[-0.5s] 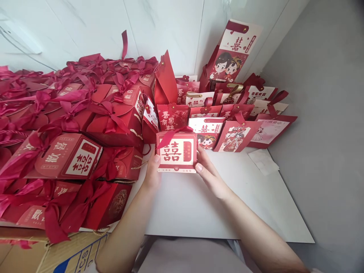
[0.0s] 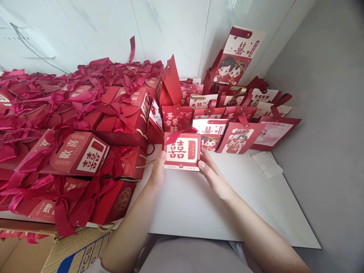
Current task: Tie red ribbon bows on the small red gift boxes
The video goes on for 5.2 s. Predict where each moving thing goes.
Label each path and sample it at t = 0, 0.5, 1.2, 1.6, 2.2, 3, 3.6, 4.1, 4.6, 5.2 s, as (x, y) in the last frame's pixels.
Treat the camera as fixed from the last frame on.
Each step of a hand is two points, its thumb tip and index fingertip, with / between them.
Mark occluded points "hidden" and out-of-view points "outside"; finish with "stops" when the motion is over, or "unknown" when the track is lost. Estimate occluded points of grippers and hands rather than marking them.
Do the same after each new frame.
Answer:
left hand: (163, 149)/(175, 144) (173, 160)/(179, 142) (174, 167)/(180, 146) (173, 171)/(180, 148) (162, 157)/(169, 139) (163, 146)/(191, 154) (164, 145)/(189, 155) (167, 147)/(188, 154) (186, 165)/(162, 134) (167, 156)/(172, 149)
right hand: (198, 160)/(196, 142) (204, 158)/(197, 143) (204, 161)/(207, 138) (206, 162)/(209, 138) (199, 176)/(201, 148) (203, 157)/(202, 143) (201, 158)/(200, 145) (203, 158)/(201, 149) (206, 157)/(200, 149) (201, 159)/(200, 146)

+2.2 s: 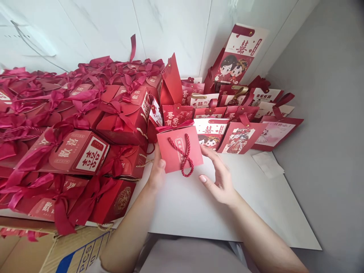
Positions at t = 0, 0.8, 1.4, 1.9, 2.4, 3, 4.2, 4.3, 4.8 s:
small red gift box with ribbon bow and cord handles: (179, 148) (186, 150) (186, 151) (185, 152) (186, 151) (185, 155) (185, 158) stops
left hand: (162, 157)/(169, 138) (163, 145)/(191, 154) (164, 144)/(189, 155) (167, 146)/(188, 153) (186, 165)/(162, 133) (167, 156)/(172, 148) (171, 151)/(165, 137) (161, 145)/(159, 139) (166, 146)/(169, 144)
right hand: (199, 175)/(202, 148) (204, 157)/(202, 142) (201, 157)/(200, 145) (203, 158)/(201, 149) (207, 157)/(201, 148) (201, 159)/(200, 146) (197, 167)/(196, 150) (202, 161)/(202, 146) (206, 153)/(202, 149)

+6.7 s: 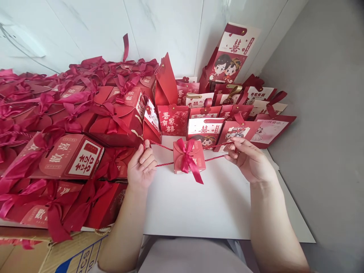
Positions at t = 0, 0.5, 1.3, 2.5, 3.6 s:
small red gift box with ribbon bow and cord handles: (188, 156) (194, 151) (190, 156) (197, 153) (183, 166)
left hand: (142, 148)/(148, 143) (140, 146)/(140, 143) (152, 147)/(155, 150) (141, 150)/(144, 152) (180, 155)/(178, 146)
right hand: (235, 142)/(233, 140) (255, 135)/(246, 138) (217, 151)/(216, 154) (243, 140)/(244, 138) (204, 197)/(190, 195)

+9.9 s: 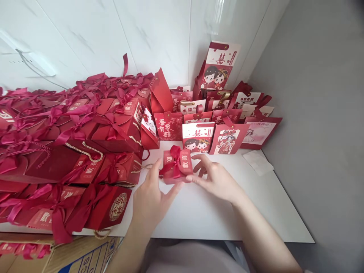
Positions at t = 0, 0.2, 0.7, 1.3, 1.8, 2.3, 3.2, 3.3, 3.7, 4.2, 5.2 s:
small red gift box with satin ribbon bow: (177, 165) (178, 168) (177, 168) (178, 169) (183, 170) (182, 169) (186, 173) (186, 173) (184, 173) (179, 174) (180, 174)
left hand: (178, 180)/(163, 160) (165, 185)/(167, 179) (165, 166)/(163, 166) (173, 182)/(167, 191) (174, 173)/(168, 181) (180, 162)/(174, 150) (174, 166)/(170, 161) (174, 167)/(167, 167) (176, 172)/(172, 175) (170, 159)/(169, 164) (178, 170)/(179, 169)
right hand: (191, 175)/(191, 159) (196, 172)/(196, 151) (188, 167)/(194, 176) (190, 162)/(193, 167) (195, 156)/(195, 156) (191, 162)/(199, 169) (195, 155)/(194, 156) (197, 153)/(195, 155) (191, 174)/(186, 172) (186, 182)/(178, 180) (190, 179)/(183, 175)

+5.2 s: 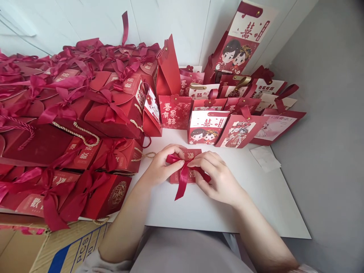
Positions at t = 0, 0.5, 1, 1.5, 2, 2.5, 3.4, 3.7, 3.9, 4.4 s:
small red gift box with satin ribbon bow: (185, 166) (184, 166) (186, 165) (188, 165) (189, 166) (191, 167) stops
left hand: (184, 161)/(184, 160) (184, 161)/(184, 161) (184, 161)/(184, 161) (185, 163)/(185, 160) (187, 162)/(189, 162) (191, 162)/(190, 163) (190, 164)/(191, 166) (188, 164)/(189, 164) (183, 159)/(179, 158) (180, 159)/(174, 163)
right hand: (197, 172)/(189, 167) (185, 184)/(178, 176) (191, 197)/(190, 197) (200, 170)/(202, 172) (197, 165)/(194, 155) (204, 156)/(204, 151) (198, 151)/(197, 154) (199, 151)/(198, 154) (209, 147)/(206, 147) (202, 154)/(205, 160)

